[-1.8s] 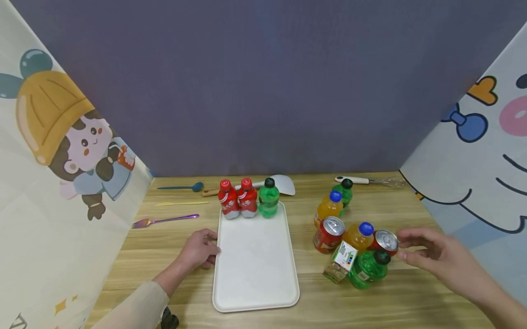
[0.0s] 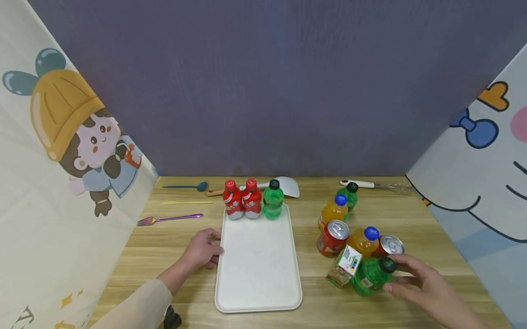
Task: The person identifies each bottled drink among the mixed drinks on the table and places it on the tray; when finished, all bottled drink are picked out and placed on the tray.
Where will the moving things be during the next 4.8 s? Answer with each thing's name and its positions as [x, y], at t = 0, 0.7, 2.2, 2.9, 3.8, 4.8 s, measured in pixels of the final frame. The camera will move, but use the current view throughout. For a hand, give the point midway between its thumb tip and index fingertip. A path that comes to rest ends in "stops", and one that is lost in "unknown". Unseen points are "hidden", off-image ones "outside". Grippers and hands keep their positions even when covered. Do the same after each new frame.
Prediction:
green soda bottle with black cap: [373, 275] [372, 277] [394, 254] [370, 218] [281, 193] [241, 210]
right hand: [390, 273] [382, 271] [413, 246] [388, 210] [288, 179] [237, 199]

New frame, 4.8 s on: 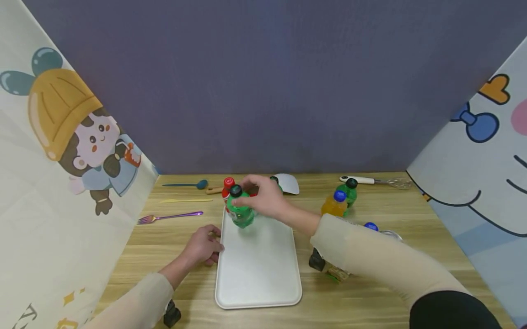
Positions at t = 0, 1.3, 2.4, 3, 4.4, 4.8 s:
green soda bottle with black cap: [240, 207] [230, 220] stops
right hand: [236, 197] [225, 211] [233, 209] [270, 200] [371, 215] [380, 223]

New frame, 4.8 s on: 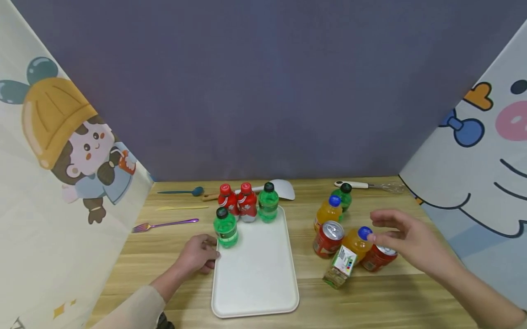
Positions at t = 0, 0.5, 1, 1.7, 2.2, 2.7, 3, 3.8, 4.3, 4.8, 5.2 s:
orange soda bottle with blue cap: [357, 242] [357, 242] [357, 242] [356, 241] [357, 241] [358, 241] [360, 233] [362, 211] [334, 199] [295, 195] [269, 203]
right hand: [374, 226] [374, 234] [369, 236] [362, 237] [362, 239] [363, 236] [368, 225] [372, 199] [340, 185] [297, 182] [269, 190]

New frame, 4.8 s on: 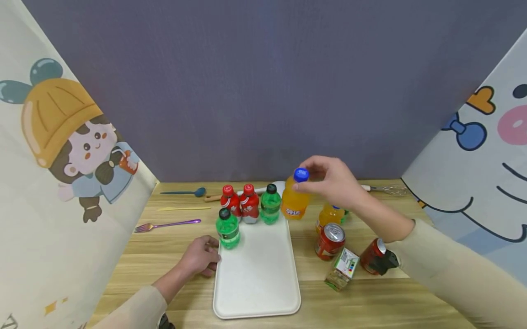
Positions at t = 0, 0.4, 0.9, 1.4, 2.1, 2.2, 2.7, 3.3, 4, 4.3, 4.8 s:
orange soda bottle with blue cap: [296, 195] [271, 204] [258, 213] [252, 224] stops
right hand: [298, 182] [271, 191] [255, 203] [249, 215] [249, 217] [249, 217] [249, 219] [277, 196] [344, 176] [352, 181] [349, 193]

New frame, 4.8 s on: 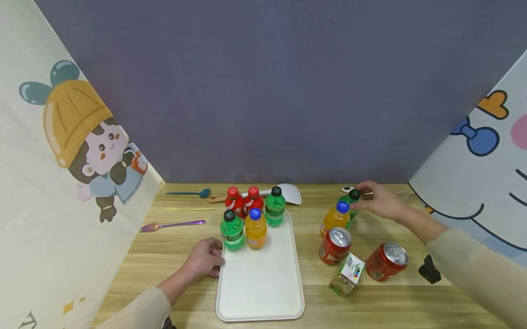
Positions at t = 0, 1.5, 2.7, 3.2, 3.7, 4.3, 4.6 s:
green soda bottle with black cap: [350, 203] [351, 204] [359, 177] [334, 176] [298, 200] [281, 222] [280, 228]
right hand: [356, 197] [355, 198] [372, 162] [344, 160] [303, 189] [284, 212] [282, 218]

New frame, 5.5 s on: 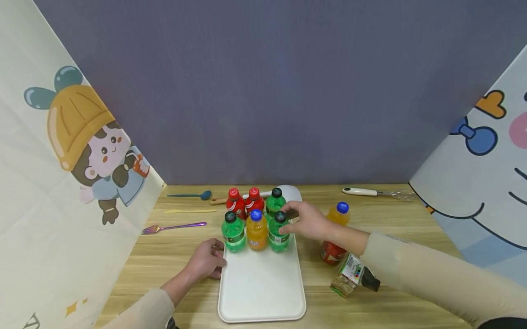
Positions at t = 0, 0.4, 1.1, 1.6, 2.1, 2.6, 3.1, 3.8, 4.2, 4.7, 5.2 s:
orange soda bottle with blue cap: [338, 217] [338, 217] [338, 217] [338, 217] [338, 217] [334, 218] [335, 218] [338, 216] [336, 204] [322, 203] [290, 231]
right hand: [281, 225] [291, 214] [339, 200] [346, 206] [343, 213] [341, 213] [342, 213] [344, 207] [345, 193] [333, 191] [294, 218]

